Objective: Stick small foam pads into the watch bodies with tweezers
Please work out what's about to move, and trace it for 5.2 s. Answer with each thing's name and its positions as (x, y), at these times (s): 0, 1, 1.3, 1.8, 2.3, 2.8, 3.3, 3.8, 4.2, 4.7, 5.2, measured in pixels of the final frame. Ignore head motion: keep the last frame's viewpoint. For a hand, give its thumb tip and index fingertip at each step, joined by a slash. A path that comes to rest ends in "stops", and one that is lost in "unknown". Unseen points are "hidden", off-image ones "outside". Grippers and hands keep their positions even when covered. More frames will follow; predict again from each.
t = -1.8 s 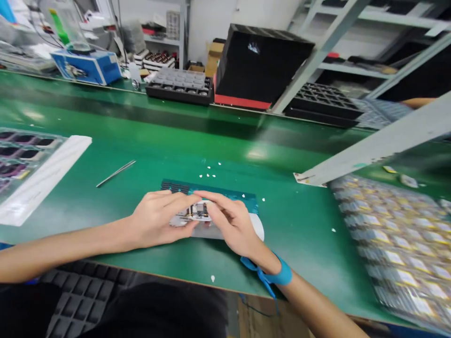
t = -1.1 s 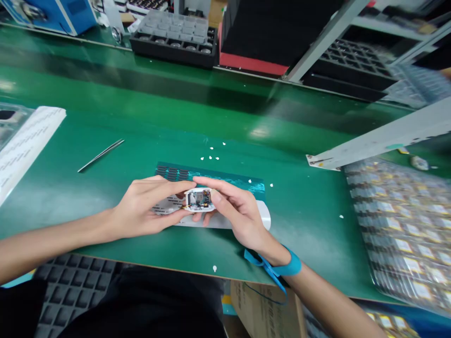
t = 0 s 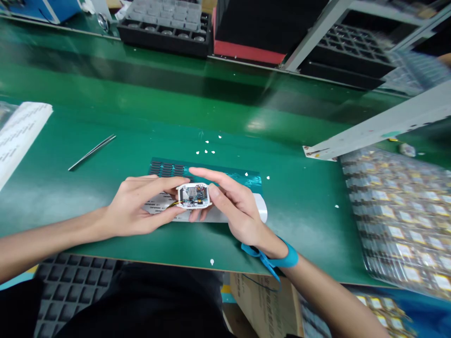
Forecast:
white watch body with battery: (193, 195) (198, 196) (198, 194) (198, 193) (199, 193) (198, 192) (197, 191) (197, 191) (200, 190) (203, 186) (202, 185)
left hand: (183, 203)/(190, 186) (180, 200)/(179, 206) (182, 203)/(181, 209) (182, 207)/(182, 212) (183, 207)/(182, 211) (179, 199)/(177, 209) (179, 199)/(178, 209) (179, 200)/(179, 210) (183, 204)/(184, 211) (182, 201)/(184, 203) (185, 207)/(188, 209)
right hand: (206, 188)/(187, 169) (208, 193)/(192, 179) (207, 190)/(193, 181) (207, 189)/(194, 180) (207, 190)/(194, 180) (207, 190)/(194, 180) (206, 186)/(193, 179) (205, 186)/(193, 178) (210, 186)/(198, 175) (213, 183)/(202, 172) (212, 183)/(201, 172)

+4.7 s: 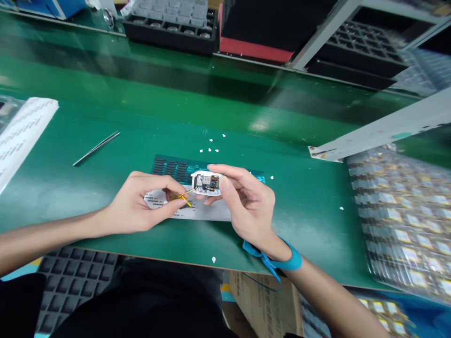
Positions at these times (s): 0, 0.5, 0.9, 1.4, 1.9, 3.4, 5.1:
white watch body with battery: (207, 183) (206, 183) (207, 182) (202, 182) (201, 182) (194, 184) (124, 114)
left hand: (185, 198)/(187, 200) (188, 205)/(191, 206) (183, 193)/(189, 192) (184, 192)/(189, 194) (185, 192)/(187, 198) (190, 188)/(188, 189) (112, 99)/(125, 112)

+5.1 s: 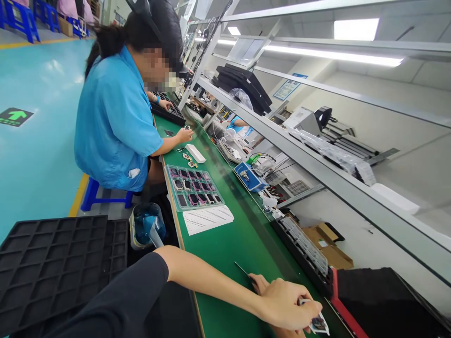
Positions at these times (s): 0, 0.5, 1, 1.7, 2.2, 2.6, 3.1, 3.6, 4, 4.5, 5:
white watch body with battery: (316, 319) (318, 333) outside outside outside outside outside outside outside outside outside
left hand: (318, 308)/(315, 317) (322, 324)/(314, 329) outside outside outside outside outside outside outside outside outside

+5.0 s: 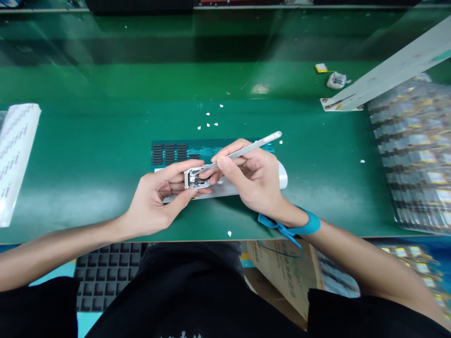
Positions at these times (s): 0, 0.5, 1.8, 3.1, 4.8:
white watch body with battery: (197, 177) (196, 178) (76, 83) (27, 57) (27, 57)
white watch body with battery: (337, 81) (337, 81) (337, 81) (337, 81) (217, 201)
metal tweezers: (240, 153) (241, 155) (258, 167) hidden hidden
left hand: (200, 191)/(209, 165) (199, 188)/(207, 164) (104, 88)/(99, 79) (114, 103)/(114, 101) (201, 175)/(193, 164)
right hand: (216, 159)/(212, 169) (215, 161)/(209, 173) (225, 168)/(214, 158) (231, 150)/(218, 157) (178, 184)/(179, 158)

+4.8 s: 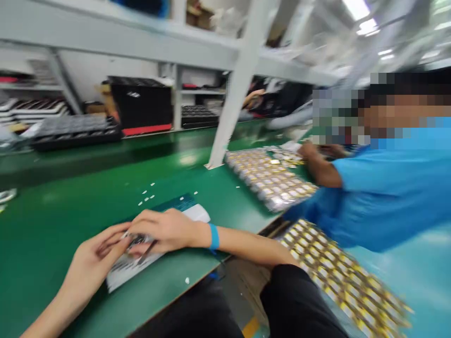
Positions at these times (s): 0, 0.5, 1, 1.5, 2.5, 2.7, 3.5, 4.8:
white watch body with battery: (139, 244) (114, 237) (113, 239) (116, 240) (119, 248) (119, 248) (122, 247) (124, 246)
metal tweezers: hidden (156, 240) (154, 245) (155, 243) (157, 241) (156, 240) (166, 208) (153, 250)
white adhesive pad sheet: (156, 248) (156, 248) (156, 248) (156, 248) (156, 248) (156, 248) (156, 248) (159, 231)
left hand: (137, 237)/(136, 233) (123, 231)/(121, 236) (126, 237)/(131, 228) (122, 234)/(132, 230) (135, 244)/(132, 243) stops
right hand: (126, 256)/(124, 233) (136, 237)/(132, 236) (139, 235)/(130, 236) (143, 232)/(135, 235) (140, 238)/(130, 242) (137, 240)/(131, 242) (153, 205)/(146, 207) (150, 231)/(132, 237)

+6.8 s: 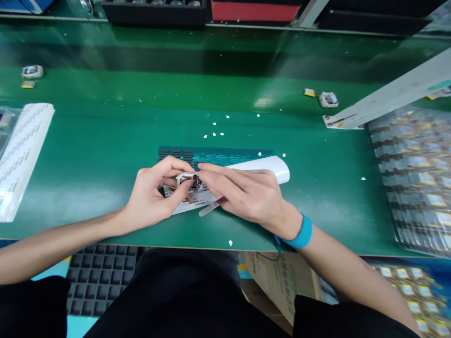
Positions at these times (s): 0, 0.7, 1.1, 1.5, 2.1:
metal tweezers: (214, 206) (212, 207) (211, 215) (209, 210) (211, 221)
left hand: (193, 183)/(194, 177) (195, 182)/(193, 176) (193, 182)/(189, 182) (193, 182)/(192, 181) (194, 188)/(192, 187)
right hand: (217, 178)/(201, 177) (217, 178)/(198, 180) (212, 186)/(195, 178) (212, 182)/(196, 179) (211, 194)/(195, 184)

